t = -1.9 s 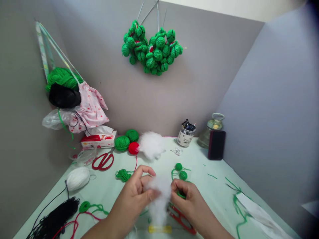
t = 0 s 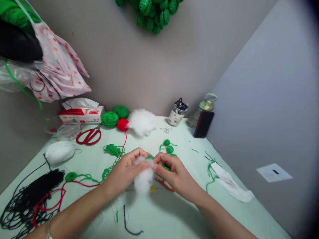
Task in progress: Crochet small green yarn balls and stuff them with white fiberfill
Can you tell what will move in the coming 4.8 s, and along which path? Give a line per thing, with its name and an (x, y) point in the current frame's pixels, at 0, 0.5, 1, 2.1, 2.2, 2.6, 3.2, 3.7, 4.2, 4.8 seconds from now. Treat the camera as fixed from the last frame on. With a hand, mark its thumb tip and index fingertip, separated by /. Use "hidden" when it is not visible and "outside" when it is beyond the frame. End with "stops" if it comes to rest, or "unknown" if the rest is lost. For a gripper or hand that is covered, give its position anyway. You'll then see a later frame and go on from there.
small green crochet ball in progress: (150, 158) (152, 159) hidden (151, 162) (151, 161) (146, 163) (145, 163) (153, 158) (145, 163) (148, 161)
small tuft of white fiberfill: (143, 178) (147, 179) (152, 174) (152, 180) (154, 180) (145, 182) (143, 181) (151, 173) (145, 182) (150, 177)
left hand: (152, 162)/(148, 161) (148, 156)/(145, 163) (152, 165)/(150, 160) (154, 165)/(146, 164) (154, 168)/(145, 165) (147, 164)/(141, 164) (146, 164)/(139, 163) (148, 157)/(149, 163) (148, 165)/(139, 165) (151, 163)/(143, 162)
right hand: (152, 166)/(155, 172) (151, 162)/(158, 171) (154, 168)/(158, 174) (156, 166)/(159, 173) (155, 165)/(157, 172) (151, 175)/(154, 177) (150, 174)/(153, 179) (158, 164)/(163, 170) (151, 173)/(152, 180) (154, 168)/(155, 175)

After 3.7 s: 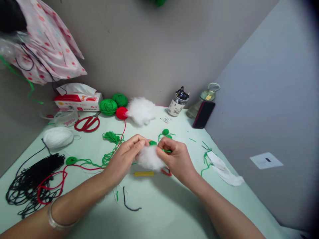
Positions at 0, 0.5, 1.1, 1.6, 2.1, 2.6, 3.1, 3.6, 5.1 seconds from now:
small green crochet ball in progress: (153, 143) (144, 148) (148, 146) (152, 143) (146, 146) (150, 145) (143, 147) (149, 145) (150, 146)
small tuft of white fiberfill: (150, 157) (144, 165) (149, 161) (148, 155) (148, 160) (149, 157) (141, 160) (149, 157) (148, 159)
left hand: (148, 142)/(148, 148) (147, 150)/(139, 150) (150, 148)/(142, 148) (145, 139)/(146, 146) (150, 149)/(144, 145) (153, 147)/(148, 145) (143, 148)/(140, 147) (153, 148)/(146, 147) (152, 147)/(148, 151)
right hand: (157, 150)/(162, 155) (150, 157)/(150, 163) (153, 152)/(154, 159) (153, 149)/(159, 157) (151, 152)/(152, 159) (151, 149)/(159, 156) (149, 167)/(146, 161) (152, 147)/(157, 155) (154, 151)/(159, 157)

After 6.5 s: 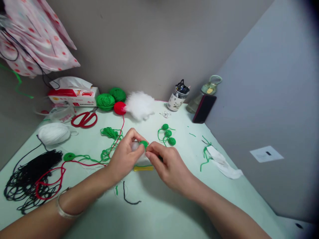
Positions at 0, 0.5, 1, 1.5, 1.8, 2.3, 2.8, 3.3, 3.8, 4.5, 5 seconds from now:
small green crochet ball in progress: (144, 144) (149, 140) (144, 143) (145, 142) (145, 142) (148, 145) (146, 140) (144, 143) (145, 141) (147, 143) (146, 145)
small tuft of white fiberfill: (140, 153) (145, 152) (139, 152) (142, 155) (142, 156) (145, 159) (141, 149) (141, 154) (143, 153) (142, 152) (140, 151)
right hand: (149, 152)/(150, 160) (151, 144)/(158, 153) (145, 152)/(146, 159) (150, 147)/(150, 141) (147, 147)/(152, 153) (149, 149)/(154, 160) (149, 143)/(151, 151) (148, 152)/(150, 158) (150, 149)/(152, 155) (149, 149)/(152, 153) (147, 150)/(150, 158)

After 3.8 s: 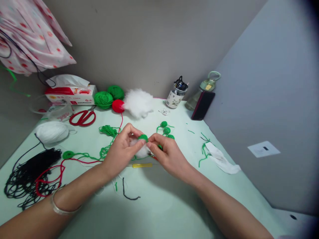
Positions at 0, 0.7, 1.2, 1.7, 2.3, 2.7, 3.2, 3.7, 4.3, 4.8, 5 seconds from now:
small green crochet ball in progress: (143, 138) (145, 139) (144, 141) (144, 140) (150, 139) (143, 141) (147, 135) (143, 137) (134, 146) (82, 189) (111, 181)
small tuft of white fiberfill: (141, 149) (140, 149) (138, 147) (141, 151) (146, 148) (137, 147) (140, 143) (138, 146) (130, 155) (62, 208) (97, 194)
yellow-handled crochet hook: (142, 165) (142, 165) (142, 165) (142, 165) (142, 165) (142, 165) (142, 165) (142, 165) (142, 165) (136, 173) (140, 174)
left hand: (145, 140)/(140, 138) (146, 137)/(140, 141) (146, 142)/(139, 141) (146, 138)/(139, 143) (149, 138)/(142, 144) (143, 141)/(137, 141) (148, 142)/(148, 134) (146, 140)/(145, 135) (135, 142)/(132, 137) (88, 199)/(90, 165) (117, 189)/(113, 165)
right hand: (147, 145)/(150, 151) (147, 146)/(150, 150) (145, 147)/(148, 155) (151, 145)/(156, 148) (150, 143)/(156, 149) (143, 147)/(148, 158) (146, 141)/(155, 151) (146, 145)/(151, 155) (144, 161)/(140, 161) (150, 187)/(140, 188) (152, 190)/(145, 190)

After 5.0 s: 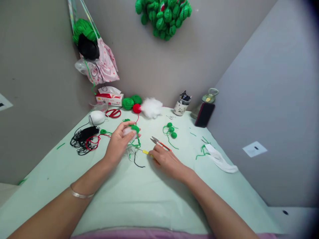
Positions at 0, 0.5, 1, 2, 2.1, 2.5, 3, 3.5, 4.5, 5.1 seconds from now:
small green crochet ball in progress: (135, 129) (120, 124) (124, 128) (147, 143) (148, 142) (149, 145) (148, 143) (144, 140) (152, 143) (150, 144)
small tuft of white fiberfill: (128, 133) (117, 129) (120, 132) (142, 146) (141, 146) (142, 146) (141, 144) (138, 142) (151, 150) (149, 153)
yellow-handled crochet hook: (147, 153) (149, 146) (158, 150) (167, 162) (168, 161) (153, 158) (168, 164) (164, 146) (157, 159) (159, 162)
left hand: (138, 130)/(136, 124) (124, 124)/(121, 122) (128, 128)/(126, 126) (149, 146)/(149, 140) (149, 145)/(149, 140) (149, 148)/(150, 145) (147, 145)/(149, 141) (145, 141)/(146, 137) (154, 147)/(153, 143) (153, 147)/(155, 143)
right hand: (155, 157)/(150, 158) (151, 149)/(147, 148) (158, 154)/(152, 150) (154, 152)/(148, 152) (154, 151)/(149, 151) (150, 158)/(145, 156) (154, 154)/(146, 156) (157, 150)/(155, 150) (151, 146)/(151, 148) (151, 149)/(153, 153)

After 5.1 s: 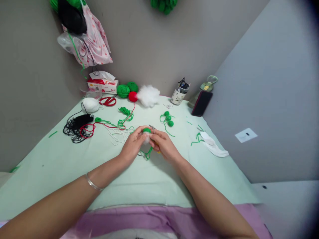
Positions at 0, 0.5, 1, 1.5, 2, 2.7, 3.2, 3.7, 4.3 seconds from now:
small green crochet ball in progress: (147, 131) (147, 132) (148, 131) (139, 125) (144, 131) (147, 135) (146, 134) stops
small tuft of white fiberfill: (146, 139) (146, 139) (148, 139) (141, 132) (142, 135) (145, 140) (144, 138) hidden hidden
yellow-handled crochet hook: (157, 148) (157, 150) (158, 153) (159, 151) (159, 149) (168, 145) (164, 149) (150, 141) (166, 149)
left hand: (150, 133)/(152, 129) (152, 136)/(153, 130) (152, 133)/(154, 130) (143, 127)/(144, 124) (146, 133)/(149, 130) (150, 139)/(154, 136) (147, 137)/(150, 132) (147, 134)/(153, 135) (144, 134)/(149, 131)
right hand: (148, 135)/(151, 139) (147, 134)/(151, 138) (149, 132)/(154, 142) (154, 130)/(153, 130) (150, 137)/(145, 142) (159, 131)/(158, 135) (152, 138)/(150, 143) (149, 141)/(148, 148) (151, 140)/(147, 147)

